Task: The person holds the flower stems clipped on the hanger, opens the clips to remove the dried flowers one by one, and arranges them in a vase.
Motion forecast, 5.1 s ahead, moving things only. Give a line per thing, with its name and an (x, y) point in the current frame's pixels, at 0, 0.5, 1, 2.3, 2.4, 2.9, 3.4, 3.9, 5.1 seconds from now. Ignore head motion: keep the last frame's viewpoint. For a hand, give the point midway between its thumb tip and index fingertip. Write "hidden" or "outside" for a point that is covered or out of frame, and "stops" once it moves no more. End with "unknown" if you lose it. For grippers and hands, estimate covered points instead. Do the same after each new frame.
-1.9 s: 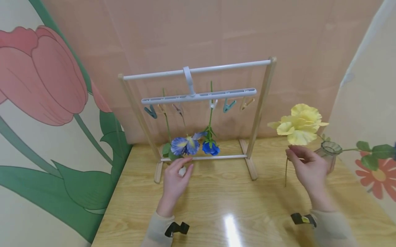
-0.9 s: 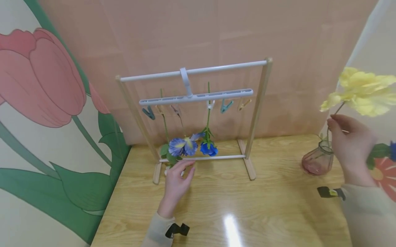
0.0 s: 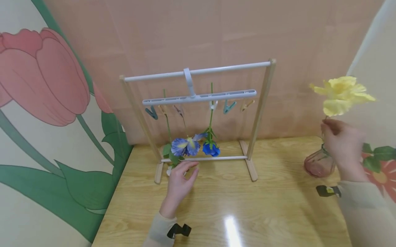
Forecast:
yellow flower: (340, 96) (321, 108) (310, 113) (308, 123) (307, 125) (309, 128) (311, 131) stops
blue rose with green stem: (211, 145) (211, 145) (211, 145) (211, 145) (211, 145) (211, 145) (211, 145) (211, 145) (215, 156)
left hand: (206, 167) (207, 168) (208, 168) (209, 169) (209, 169) (211, 164) (215, 142) (217, 124) (223, 130)
right hand: (332, 123) (328, 133) (330, 139) (329, 141) (326, 142) (310, 145) (284, 152) (268, 157) (261, 158)

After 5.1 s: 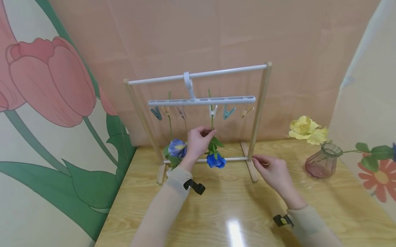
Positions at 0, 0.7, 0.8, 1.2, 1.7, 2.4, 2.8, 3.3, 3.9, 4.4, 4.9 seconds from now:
blue rose with green stem: (215, 156) (212, 157) (212, 157) (209, 157) (204, 158) (204, 157) (203, 157) (203, 157) (203, 158) (198, 167) (214, 148)
left hand: (223, 131) (221, 131) (220, 131) (219, 131) (215, 131) (215, 130) (214, 130) (215, 130) (213, 130) (215, 143) (221, 152)
right hand: (260, 158) (238, 137) (233, 131) (221, 114) (217, 111) (215, 112) (216, 112) (217, 112) (216, 112) (218, 112) (224, 117)

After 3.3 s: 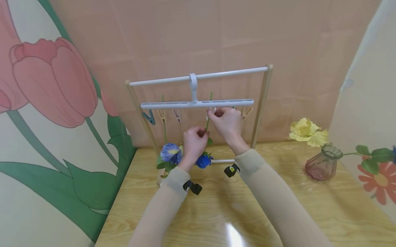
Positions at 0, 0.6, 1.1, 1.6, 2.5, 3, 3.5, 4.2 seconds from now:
blue rose with green stem: (204, 158) (203, 159) (198, 168) (214, 150) (180, 180) (177, 178) (179, 175) (182, 175)
left hand: (215, 132) (214, 132) (216, 144) (221, 153) (218, 168) (216, 171) (218, 173) (221, 177)
right hand: (217, 113) (216, 114) (218, 113) (224, 119) (237, 145) (232, 164) (229, 173) (230, 177)

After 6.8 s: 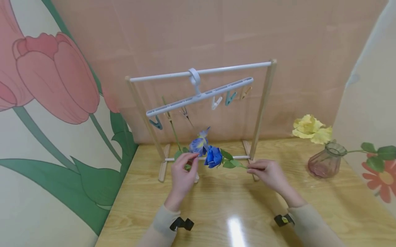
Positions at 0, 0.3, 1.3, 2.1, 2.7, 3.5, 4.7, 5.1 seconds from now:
blue rose with green stem: (217, 158) (228, 148) (311, 114) (370, 121) (373, 116) (335, 121) (328, 127) (328, 128)
left hand: (206, 157) (198, 157) (176, 153) (176, 155) (178, 155) (183, 157) stops
right hand: (255, 170) (263, 166) (311, 148) (352, 141) (356, 132) (340, 136) (328, 139) (317, 148)

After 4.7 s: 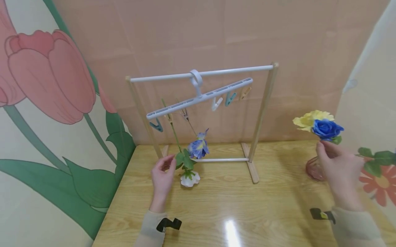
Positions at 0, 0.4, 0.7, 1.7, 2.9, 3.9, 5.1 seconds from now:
purple-blue iris flower: (199, 148) (199, 148) (199, 148) (199, 148) (185, 160) (182, 162) (185, 165)
left hand: (181, 159) (181, 159) (182, 159) (198, 128) (190, 135) (189, 138) (190, 140)
right hand: (328, 142) (316, 151) (304, 154) (258, 162) (196, 122) (185, 117) (187, 119)

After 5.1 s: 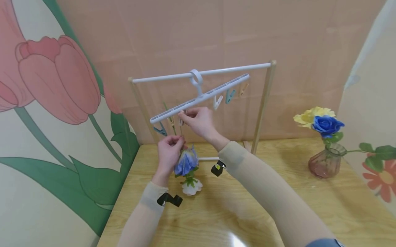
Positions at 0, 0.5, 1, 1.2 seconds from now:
purple-blue iris flower: (186, 163) (184, 170) (185, 176) (185, 179)
left hand: (191, 138) (191, 145) (193, 151) (195, 154)
right hand: (188, 118) (188, 118) (193, 115) (199, 118)

